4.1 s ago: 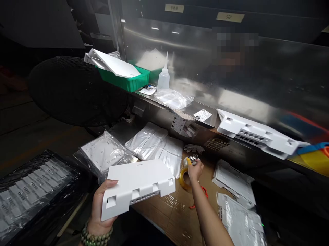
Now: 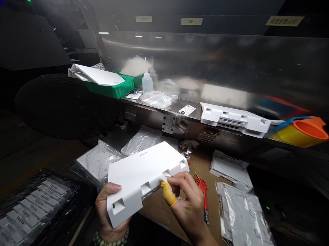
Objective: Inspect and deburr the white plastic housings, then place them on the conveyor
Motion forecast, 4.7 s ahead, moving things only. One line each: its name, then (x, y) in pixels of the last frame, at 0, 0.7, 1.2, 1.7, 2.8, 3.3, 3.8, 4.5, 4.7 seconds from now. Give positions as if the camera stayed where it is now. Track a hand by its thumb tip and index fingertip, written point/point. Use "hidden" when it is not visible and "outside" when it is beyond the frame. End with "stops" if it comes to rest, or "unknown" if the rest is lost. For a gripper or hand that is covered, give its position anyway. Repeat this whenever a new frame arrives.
small white wiping pad: (164, 179) (161, 182) (163, 182) (166, 180) (196, 176) (190, 175) (160, 178) (147, 189) (149, 185)
right hand: (169, 185)/(166, 183) (167, 185)/(164, 183) (168, 185)/(165, 184) (169, 184)/(166, 183) (194, 179)/(197, 171) (188, 178)/(191, 171) (166, 187)/(163, 183) (150, 197)/(147, 193) (153, 194)/(150, 191)

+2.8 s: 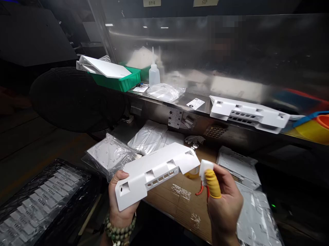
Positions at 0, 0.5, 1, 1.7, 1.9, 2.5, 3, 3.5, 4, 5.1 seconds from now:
white plastic housing: hidden (154, 172) (156, 169) (152, 169) (151, 171) (157, 165) (167, 176) (178, 175) (193, 185) (165, 173)
small white wiping pad: (206, 169) (199, 168) (169, 170) (157, 179) (159, 176) (215, 177) (211, 168) (250, 177) (246, 185) (150, 206)
right hand: (203, 172)/(207, 165) (197, 171)/(200, 164) (175, 178)/(172, 174) (160, 187)/(157, 183) (163, 185)/(159, 181) (214, 176)/(212, 169) (213, 168)/(205, 164) (250, 178)/(248, 174) (251, 182)/(238, 189) (153, 214)/(147, 207)

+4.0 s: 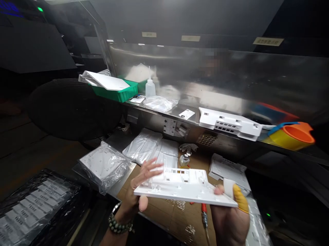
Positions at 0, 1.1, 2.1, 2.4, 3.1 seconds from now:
white plastic housing: (182, 188) (158, 178) (144, 183) (147, 189) (156, 188)
small white wiping pad: (229, 187) (143, 208) (194, 182) (190, 164) (169, 171)
left hand: (146, 204)/(162, 173) (145, 161)/(163, 160) (123, 165)/(139, 157) (124, 172)/(142, 164) (162, 181)/(163, 170)
right hand: (233, 184)/(223, 191) (145, 216)/(140, 209) (203, 188)/(194, 179) (200, 173)/(191, 163) (178, 180)/(172, 172)

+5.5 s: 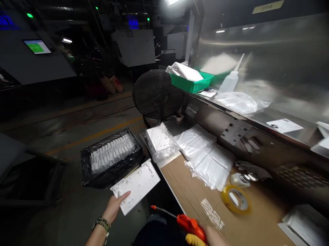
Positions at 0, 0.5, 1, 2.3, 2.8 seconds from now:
white plastic housing: (136, 186) (135, 182) (160, 174) outside (243, 244)
red air blow gun: hidden (191, 227) outside hidden (273, 238)
left hand: (131, 191)/(131, 190) (126, 186)/(125, 182) (159, 168)/(158, 165) (206, 175)/(208, 171) (209, 171)/(209, 169)

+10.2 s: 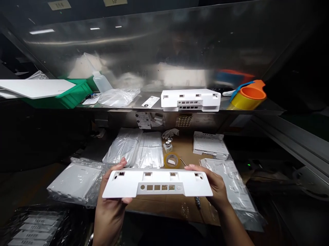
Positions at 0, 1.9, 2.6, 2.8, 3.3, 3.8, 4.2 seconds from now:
white plastic housing: (157, 183) (163, 172) (151, 178) (151, 178) (151, 180) (156, 181) (153, 183)
left hand: (131, 189)/(123, 164) (117, 166)/(142, 160) (106, 169)/(133, 164) (104, 171)/(132, 166) (123, 180)/(129, 175) (127, 194)/(133, 188) (125, 191)/(130, 185)
right hand: (195, 178)/(191, 167) (198, 177)/(197, 164) (195, 191)/(192, 176) (197, 190)/(192, 177) (193, 187)/(188, 181) (192, 186)/(187, 176) (189, 180)/(186, 169)

